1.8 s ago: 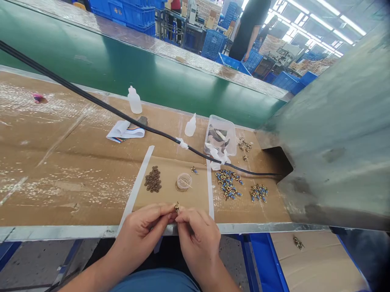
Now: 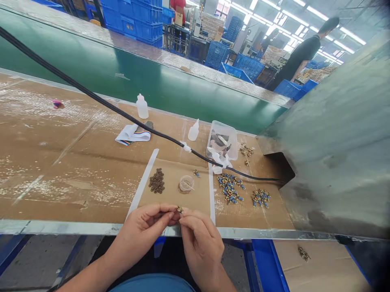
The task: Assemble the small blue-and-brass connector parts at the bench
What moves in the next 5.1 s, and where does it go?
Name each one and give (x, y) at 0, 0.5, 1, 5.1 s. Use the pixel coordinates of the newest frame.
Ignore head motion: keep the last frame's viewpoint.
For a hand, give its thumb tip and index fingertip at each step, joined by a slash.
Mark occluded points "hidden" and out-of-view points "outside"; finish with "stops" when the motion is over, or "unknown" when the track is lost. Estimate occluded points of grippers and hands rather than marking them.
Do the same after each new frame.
blue-and-brass connector: (196, 173) (196, 173) (196, 173) (205, 259)
white-handled scraper blade: (222, 140) (222, 140) (222, 140) (214, 266)
left hand: (172, 217)/(179, 211) (174, 217)/(179, 211) (175, 217)/(182, 210) (195, 260)/(195, 251)
right hand: (186, 224)/(178, 223) (182, 230)/(174, 232) (187, 220)/(182, 224) (203, 259)/(198, 261)

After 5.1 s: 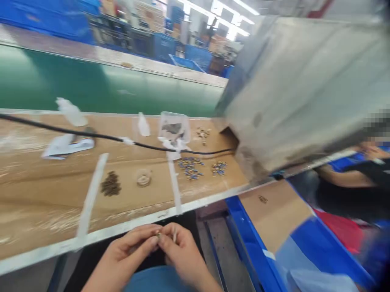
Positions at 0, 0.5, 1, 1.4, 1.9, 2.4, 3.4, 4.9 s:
blue-and-brass connector: (158, 234) (143, 248) (140, 253) (141, 253) (140, 259) (141, 260) (143, 256) hidden
white-handled scraper blade: (174, 238) (161, 248) (158, 250) (152, 256) (147, 261) (147, 262) (165, 243) (187, 187)
left hand: (154, 241)/(157, 233) (142, 251)/(147, 248) (139, 258)/(142, 253) (140, 258)/(143, 253) (139, 261)/(140, 259) stops
right hand: (160, 236)/(161, 241) (143, 250)/(144, 257) (160, 254)/(152, 255) (157, 259)/(148, 248) (151, 263)/(142, 251) (151, 263)/(142, 250) (168, 248)/(161, 237) (184, 188)/(179, 179)

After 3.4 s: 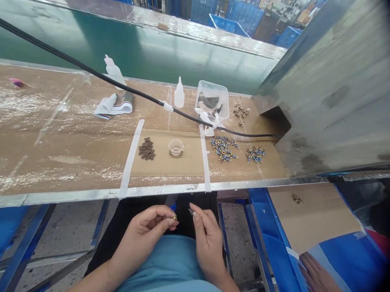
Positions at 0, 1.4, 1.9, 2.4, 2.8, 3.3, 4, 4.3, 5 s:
blue-and-brass connector: (175, 217) hidden hidden (175, 174) (189, 169) (205, 152) stops
white-handled scraper blade: (192, 212) (224, 165) (215, 95) (214, 110) stops
small brown disc: hidden hidden hidden hidden hidden hidden hidden (148, 153) (156, 158)
right hand: (197, 217)/(190, 206) (222, 165)/(217, 155) (214, 95)/(214, 95) (194, 163)/(191, 160) (189, 169)/(188, 171) (206, 156)/(206, 153) (202, 162)/(201, 158) (202, 161)/(199, 157) (193, 159)/(190, 155)

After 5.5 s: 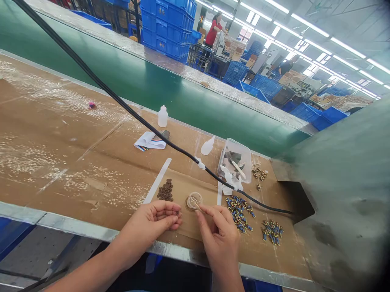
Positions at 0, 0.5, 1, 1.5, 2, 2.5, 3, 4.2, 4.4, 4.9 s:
wooden toothpick: (196, 204) (197, 201) (198, 200) (198, 203) (201, 206) (189, 217) (187, 218) (187, 217) (186, 217) (202, 202)
right hand: (203, 214)/(199, 208) (205, 210)/(202, 205) (206, 206)/(204, 205) (204, 209)/(202, 211) (212, 209)/(210, 214) (202, 222)/(199, 225) (200, 222)/(195, 224) (199, 221)/(195, 225) (199, 221)/(195, 224) (212, 207)/(209, 208)

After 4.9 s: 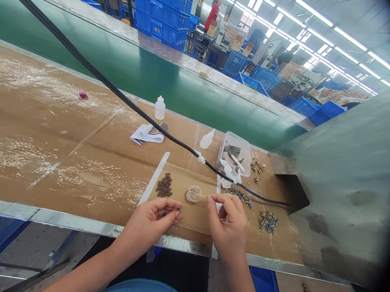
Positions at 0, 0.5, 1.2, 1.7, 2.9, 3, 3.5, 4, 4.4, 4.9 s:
blue-and-brass connector: hidden (224, 212) (221, 210) (187, 220) (183, 219) (183, 218) (182, 219) (183, 219) (182, 219) (187, 216)
small brown disc: (179, 211) (181, 210) (183, 216) (184, 217) hidden hidden hidden hidden hidden hidden
left hand: (181, 212)/(182, 208) (186, 213)/(182, 207) (185, 220)/(184, 214) (183, 220)/(186, 216) (181, 220)/(185, 217) (180, 220)/(184, 216) (178, 224)/(185, 214) (177, 225)/(186, 216) (178, 225)/(185, 217) (181, 222)/(190, 218)
right hand: (212, 201)/(209, 201) (241, 215)/(239, 214) (225, 218)/(222, 215) (193, 223)/(189, 220) (188, 229)/(183, 223) (187, 229)/(182, 224) (187, 227)/(183, 226) (187, 227)/(183, 231) (187, 226)/(183, 229) (190, 223)/(187, 226)

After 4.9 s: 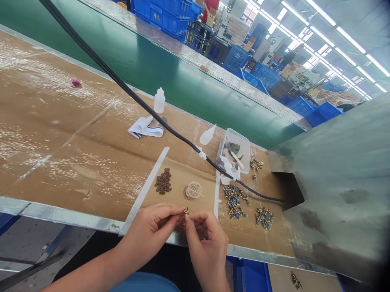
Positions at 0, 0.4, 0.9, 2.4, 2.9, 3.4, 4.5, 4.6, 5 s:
left hand: (180, 217)/(189, 213) (181, 218)/(192, 215) (181, 219)/(191, 215) (178, 220)/(185, 217) (146, 172)/(151, 175) (158, 173)/(164, 178) (182, 206)/(178, 204) stops
right hand: (189, 219)/(186, 221) (190, 222)/(184, 223) (190, 223)/(183, 227) (270, 223)/(271, 224) unknown

